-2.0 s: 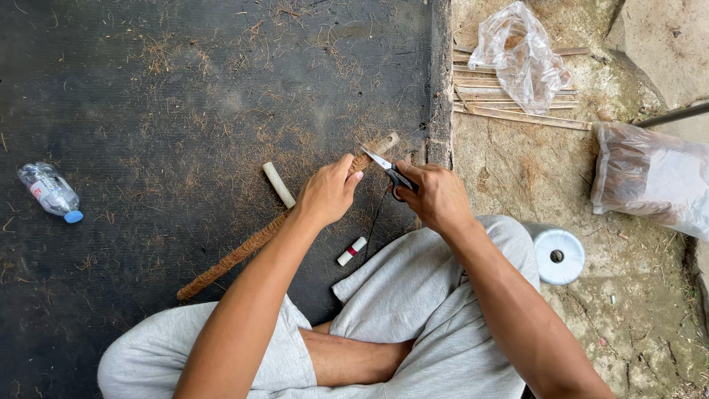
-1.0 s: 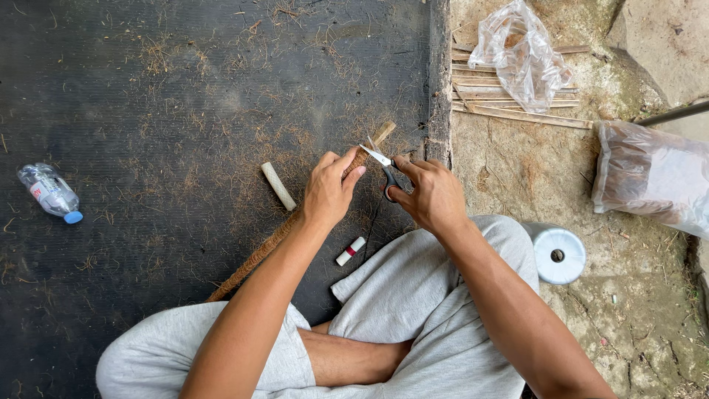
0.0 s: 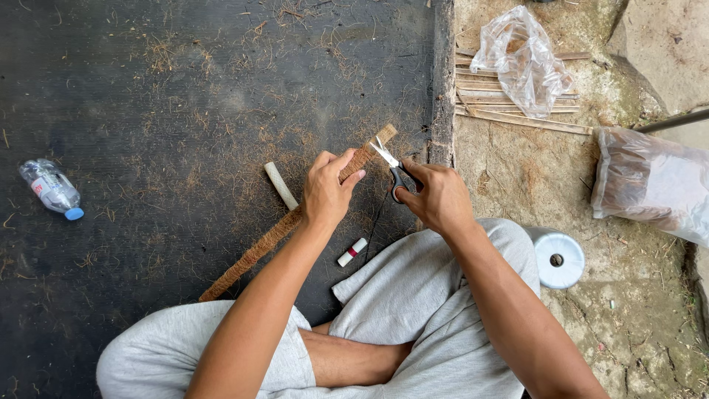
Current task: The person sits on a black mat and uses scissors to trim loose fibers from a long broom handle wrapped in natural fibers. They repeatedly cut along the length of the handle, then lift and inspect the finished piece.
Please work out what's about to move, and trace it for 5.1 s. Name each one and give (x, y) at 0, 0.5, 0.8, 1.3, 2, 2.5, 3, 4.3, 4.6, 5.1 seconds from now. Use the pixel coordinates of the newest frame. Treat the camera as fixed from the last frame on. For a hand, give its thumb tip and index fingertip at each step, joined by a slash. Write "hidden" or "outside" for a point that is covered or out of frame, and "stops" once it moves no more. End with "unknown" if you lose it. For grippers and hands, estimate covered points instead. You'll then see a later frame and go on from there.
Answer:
fiber-wrapped wooden stick: (296, 215) (290, 210) (290, 204) (285, 200) (285, 201) (272, 210) (267, 221) (191, 261) stops
black-handled scissors: (397, 168) (392, 193) (380, 190) (389, 185) (380, 181) (384, 182) (395, 175) (411, 170) stops
left hand: (362, 178)/(351, 154) (351, 172)/(341, 150) (357, 175)/(352, 145) (348, 166)/(345, 137) (350, 173)/(348, 141) (332, 167)/(328, 142) (336, 182)/(325, 194) (261, 219)/(251, 224) (263, 221)/(252, 225) (268, 221)/(255, 232)
right hand: (401, 191)/(407, 164) (397, 216)/(402, 184) (385, 211)/(390, 179) (393, 206)/(397, 179) (383, 199)/(384, 180) (387, 204)/(393, 179) (395, 195)/(404, 170) (393, 178)/(398, 171) (387, 178)/(396, 170) (385, 174)/(394, 166)

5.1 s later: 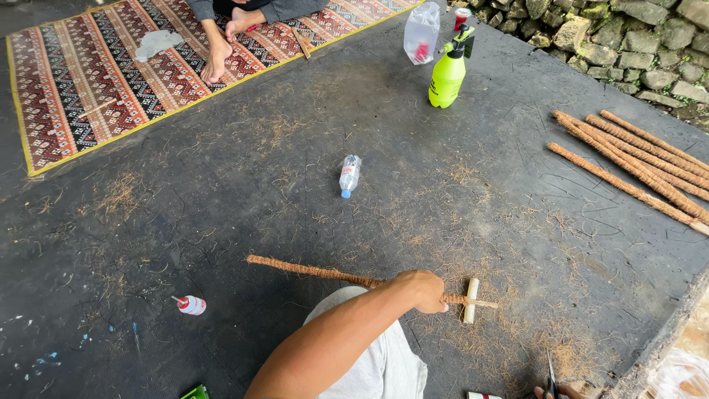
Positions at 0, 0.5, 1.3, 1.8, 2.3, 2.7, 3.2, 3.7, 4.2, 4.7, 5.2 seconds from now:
fiber-wrapped wooden stick: (372, 283) (374, 283) (372, 284) (374, 284) (374, 284) (373, 285) (374, 286) (399, 302) (417, 320) (408, 325) (400, 329)
black-handled scissors: (552, 382) (553, 378) (559, 378) (559, 377) (556, 377) (557, 377) (556, 378) (569, 370) (510, 360) (510, 356) (502, 360)
left hand: (447, 310)/(424, 306) (446, 309)/(427, 301) (447, 310)/(428, 305) (446, 310)/(429, 302) (445, 311)/(428, 304) (446, 310)/(431, 302) (447, 310)/(429, 303) (484, 312)/(472, 305) (493, 335)/(468, 337) (489, 338)/(465, 340) (476, 348)/(459, 346)
right hand: (530, 367)/(534, 369) (529, 363)/(534, 364) (544, 374)/(548, 375) (543, 375)/(549, 378) (540, 374)/(545, 380) (541, 375)/(548, 382) (540, 374)/(548, 385) (558, 380)/(562, 369) (494, 371)/(528, 352) (497, 368)/(518, 352) (491, 375)/(513, 353)

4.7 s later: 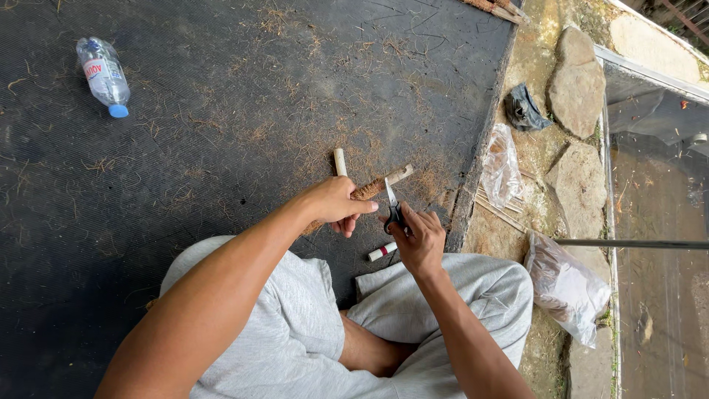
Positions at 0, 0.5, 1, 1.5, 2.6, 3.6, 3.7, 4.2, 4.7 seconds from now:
black-handled scissors: (394, 208) (390, 216) (384, 210) (375, 215) (377, 214) (376, 210) (379, 208) stops
left hand: (373, 205)/(353, 218) (366, 219)/(350, 224) (357, 206)/(345, 205) (355, 208)/(341, 218) (359, 209)/(342, 218) (341, 193)/(337, 201) (347, 199)/(337, 187) (351, 204)/(342, 190) (357, 209)/(350, 186)
right hand: (388, 224)/(400, 202) (385, 233)/(397, 205) (380, 231)/(394, 204) (374, 231)/(384, 207) (374, 232)/(384, 207) (371, 233)/(386, 203) (372, 231)/(388, 201) (376, 228)/(388, 204) (379, 227)/(392, 202)

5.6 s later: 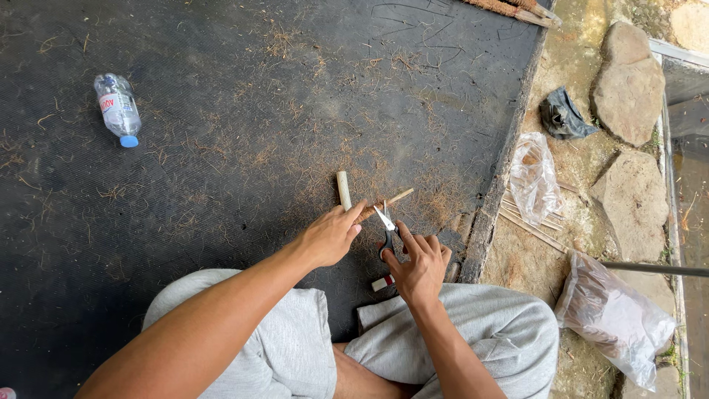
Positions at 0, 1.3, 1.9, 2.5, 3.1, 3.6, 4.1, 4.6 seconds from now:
fiber-wrapped wooden stick: (288, 259) (287, 258) (283, 255) (275, 262) (274, 265) (281, 258) (276, 257) (279, 247)
left hand: (358, 228)/(360, 200) (353, 235)/(344, 207) (361, 232)/(350, 211) (355, 235)/(349, 216) (360, 240)/(354, 227) (362, 227)/(357, 212) (360, 223)/(353, 205) (359, 225)/(345, 206)

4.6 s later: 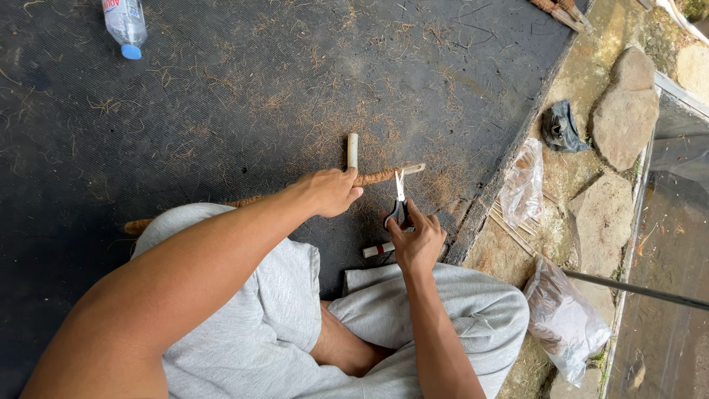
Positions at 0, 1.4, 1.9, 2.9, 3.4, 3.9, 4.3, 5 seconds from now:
fiber-wrapped wooden stick: (275, 199) (258, 196) (259, 199) (259, 197) (265, 199) (260, 195) (256, 179) (280, 187)
left hand: (360, 192)/(348, 171) (362, 181)/(345, 182) (363, 174)/(344, 186) (363, 178)/(347, 175) (366, 182)/(351, 172) (363, 192)/(351, 173) (357, 187)/(343, 175) (360, 185)/(347, 168)

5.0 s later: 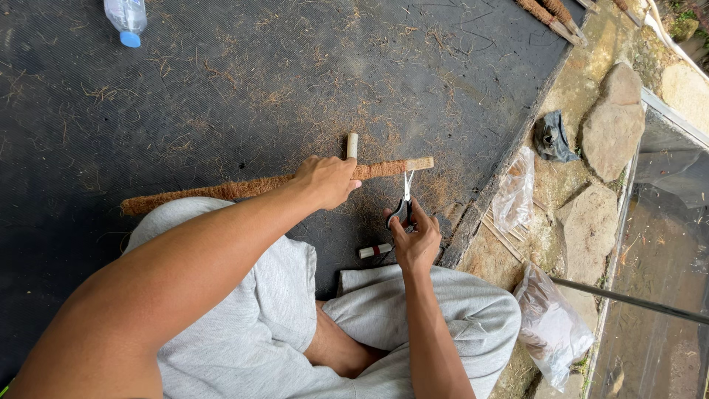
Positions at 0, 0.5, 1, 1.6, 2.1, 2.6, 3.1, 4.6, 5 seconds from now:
fiber-wrapped wooden stick: (277, 184) (266, 179) (254, 171) (254, 179) (274, 185) (260, 163) (268, 181) (274, 192) (273, 196)
black-handled scissors: (405, 203) (401, 204) (402, 204) (405, 204) (410, 203) (404, 204) (408, 203) (383, 208) (379, 210)
left hand: (358, 185)/(345, 168) (354, 189)/(342, 180) (350, 191)/(341, 178) (350, 188)/(335, 183) (362, 185)/(347, 179) (355, 181)/(345, 170) (357, 185)/(348, 156) (360, 187)/(350, 164) (361, 192)/(345, 180)
right hand: (387, 217)/(415, 200) (389, 220)/(411, 204) (388, 218)/(413, 205) (390, 217)/(414, 209) (393, 214)/(420, 204) (392, 219)/(414, 206) (392, 215)/(416, 202) (376, 227)/(393, 206) (371, 229)/(387, 207)

